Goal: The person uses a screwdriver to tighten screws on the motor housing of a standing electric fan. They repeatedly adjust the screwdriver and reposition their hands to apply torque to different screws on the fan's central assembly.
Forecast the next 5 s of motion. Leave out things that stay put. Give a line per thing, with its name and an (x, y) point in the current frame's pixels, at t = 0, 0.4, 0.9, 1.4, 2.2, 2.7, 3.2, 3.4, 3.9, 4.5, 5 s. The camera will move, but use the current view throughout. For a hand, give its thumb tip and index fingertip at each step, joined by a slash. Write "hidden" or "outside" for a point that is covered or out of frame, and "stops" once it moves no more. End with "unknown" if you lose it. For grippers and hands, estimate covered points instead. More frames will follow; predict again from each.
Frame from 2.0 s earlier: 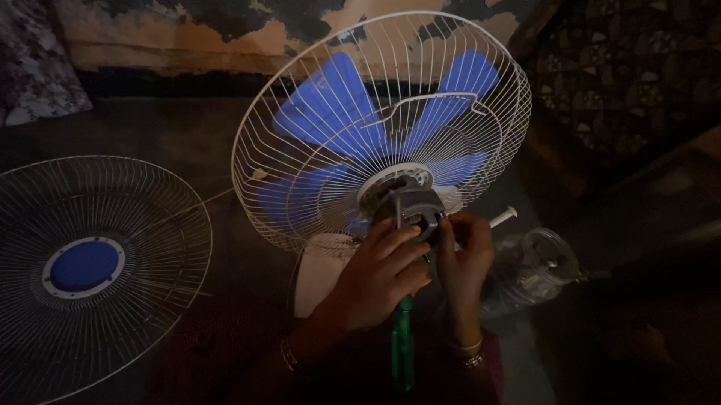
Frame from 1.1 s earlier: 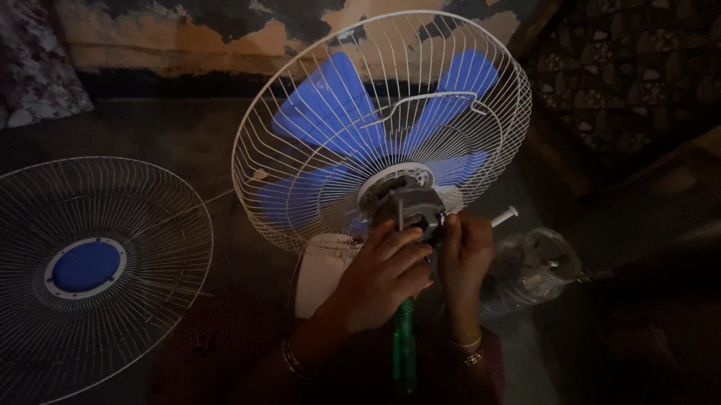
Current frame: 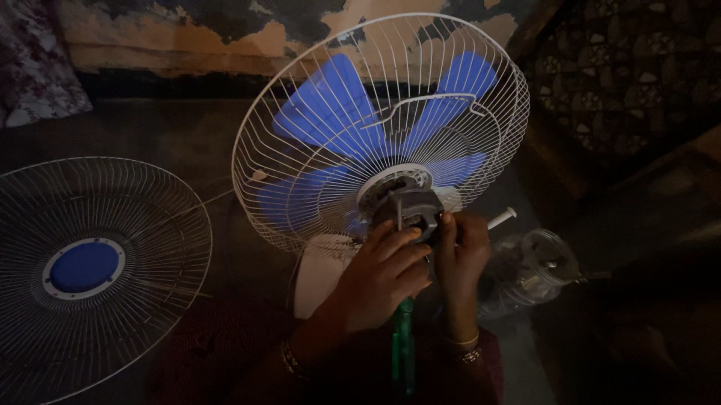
green-handled screwdriver: (403, 308) (403, 308) (405, 307) (403, 306) (437, 318) (482, 300) (496, 305) (494, 301) (483, 297) stops
left hand: (427, 285)/(423, 274) (427, 286)/(423, 274) (427, 286)/(425, 273) (424, 284)/(425, 272) (437, 285)/(432, 268) (512, 383)/(508, 365) (534, 362)/(545, 377) (531, 367)/(535, 376) (515, 367)/(518, 362) (518, 373)/(522, 371) (494, 380)/(496, 380)
right hand: (446, 216)/(450, 218) (449, 217)/(454, 218) (446, 219)/(450, 219) (460, 240)/(461, 228) (462, 342)/(472, 335) (509, 350)/(500, 328) (483, 332)/(505, 333) (506, 357)/(506, 337) (492, 357)/(495, 323) (490, 358)/(472, 326) (492, 363)/(495, 324)

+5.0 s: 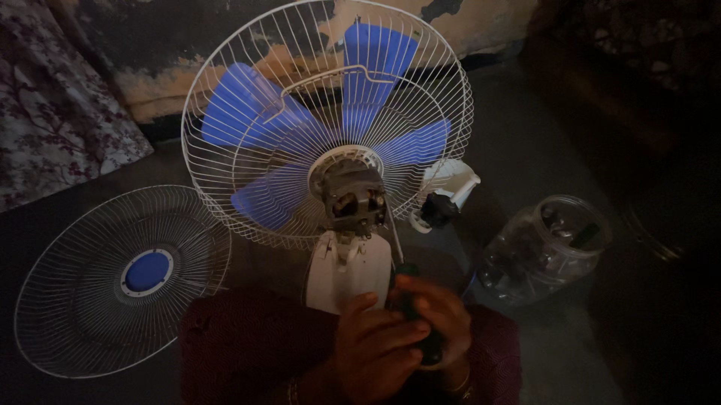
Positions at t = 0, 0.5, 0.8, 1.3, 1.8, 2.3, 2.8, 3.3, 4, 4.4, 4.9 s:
green-handled screwdriver: (404, 272) (406, 269) (406, 263) (409, 264) (410, 265) (404, 266) (407, 261) (406, 260) (437, 254) (433, 260) (427, 253)
left hand: (417, 354)/(413, 353) (437, 347)/(436, 345) (442, 345)/(439, 340) (455, 304)/(449, 302) (442, 350)/(441, 340) (446, 349)/(437, 335) (443, 350)/(439, 337) (435, 348)/(435, 337) (392, 274)/(394, 271) (395, 319)/(391, 315) (394, 322)/(387, 318)
right hand: (413, 336)/(421, 296) (425, 324)/(423, 286) (425, 307)/(416, 277) (424, 303)/(417, 274) (437, 325)/(427, 282) (431, 313)/(421, 280) (429, 309)/(416, 275) (430, 320)/(422, 282) (454, 307)/(485, 273) (438, 303)/(476, 287) (454, 301)/(466, 277)

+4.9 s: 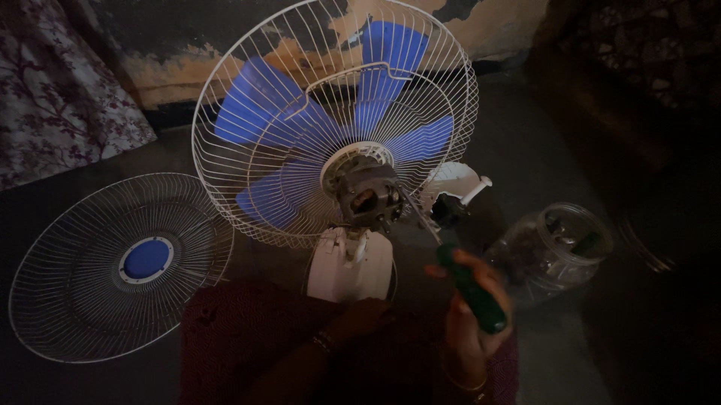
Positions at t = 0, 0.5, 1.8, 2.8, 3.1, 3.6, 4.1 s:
green-handled screwdriver: (444, 252) (446, 263) (449, 265) (456, 265) (455, 263) (424, 263) (425, 293)
left hand: (394, 319)/(387, 314) (394, 312)/(392, 307) (396, 307)/(396, 308) (403, 301)/(406, 297) (431, 277)/(444, 268) (415, 260)/(438, 269) (416, 297)/(439, 300)
right hand: (470, 300)/(482, 277) (449, 299)/(486, 287) (451, 300)/(488, 281) (481, 324)/(505, 305) (479, 323)/(499, 305) (446, 335)/(430, 301) (415, 346)/(429, 337)

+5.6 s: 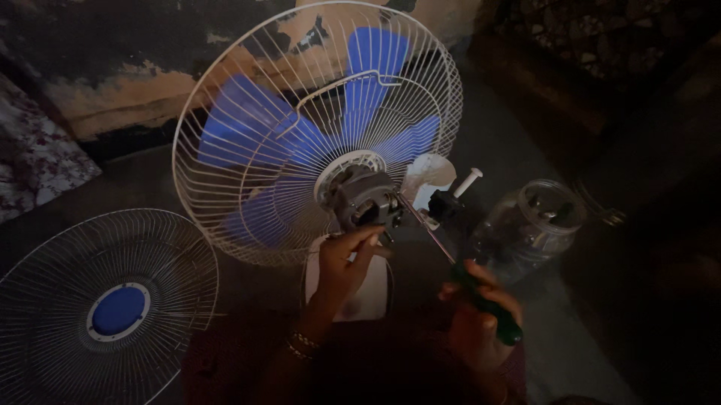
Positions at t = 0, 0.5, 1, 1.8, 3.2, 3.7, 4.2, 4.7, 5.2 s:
green-handled screwdriver: (458, 270) (433, 286) (419, 293) (403, 294) (432, 238) (461, 248) (443, 288) (432, 286) (433, 281)
left hand: (375, 237)/(382, 227) (360, 235)/(368, 228) (400, 296)/(399, 279) (376, 332)/(379, 317) (425, 285)/(432, 260) (383, 232)/(387, 219) (341, 226)/(345, 218) (349, 231)/(350, 223) (349, 231)/(352, 223)
right hand: (492, 319)/(488, 285) (442, 350)/(451, 313) (411, 334)/(441, 317) (394, 343)/(405, 312) (439, 293)/(451, 271) (485, 307)/(503, 295) (477, 357)/(497, 343) (458, 346)/(482, 336) (485, 354)/(459, 310)

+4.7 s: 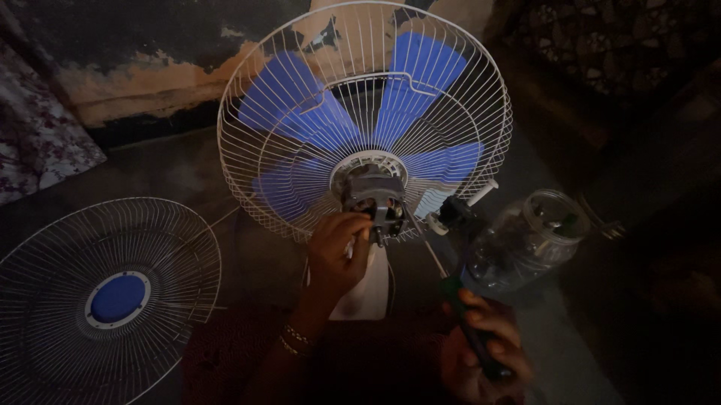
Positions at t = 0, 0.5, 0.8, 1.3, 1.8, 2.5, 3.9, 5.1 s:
green-handled screwdriver: (449, 286) (447, 282) (432, 284) (442, 279) (477, 268) (454, 280) (402, 288) (366, 303)
left hand: (366, 229)/(368, 221) (366, 229)/(369, 222) (369, 230)/(371, 221) (380, 247)/(382, 238) (377, 236)/(376, 224) (367, 226)/(364, 218) (400, 306)/(390, 295) (345, 359)/(346, 313)
right hand: (474, 346)/(499, 336) (498, 355)/(472, 311) (450, 359)/(443, 321) (449, 377)/(477, 347) (531, 339)/(536, 312) (497, 368)/(485, 329) (404, 376)/(403, 356) (376, 370)/(366, 288)

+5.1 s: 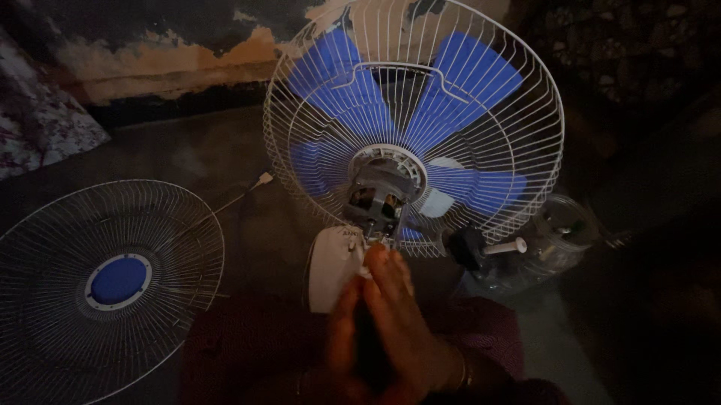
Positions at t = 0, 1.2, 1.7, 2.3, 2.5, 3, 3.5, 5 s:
green-handled screwdriver: (377, 304) (404, 294) (382, 298) (415, 294) (421, 294) (430, 294) (428, 292) (420, 290)
left hand: (352, 360)/(355, 312) (379, 348)/(350, 298) (292, 332)/(277, 263) (400, 326)/(447, 325) (435, 312)/(462, 329) (452, 315)/(434, 337) (442, 319)/(436, 341) (421, 385)/(449, 368)
right hand: (386, 373)/(379, 288) (434, 371)/(395, 323) (368, 381)/(362, 363) (427, 372)/(460, 363) (454, 371)/(476, 356) (452, 385)/(464, 366) (456, 379)/(462, 364) (422, 383)/(428, 363)

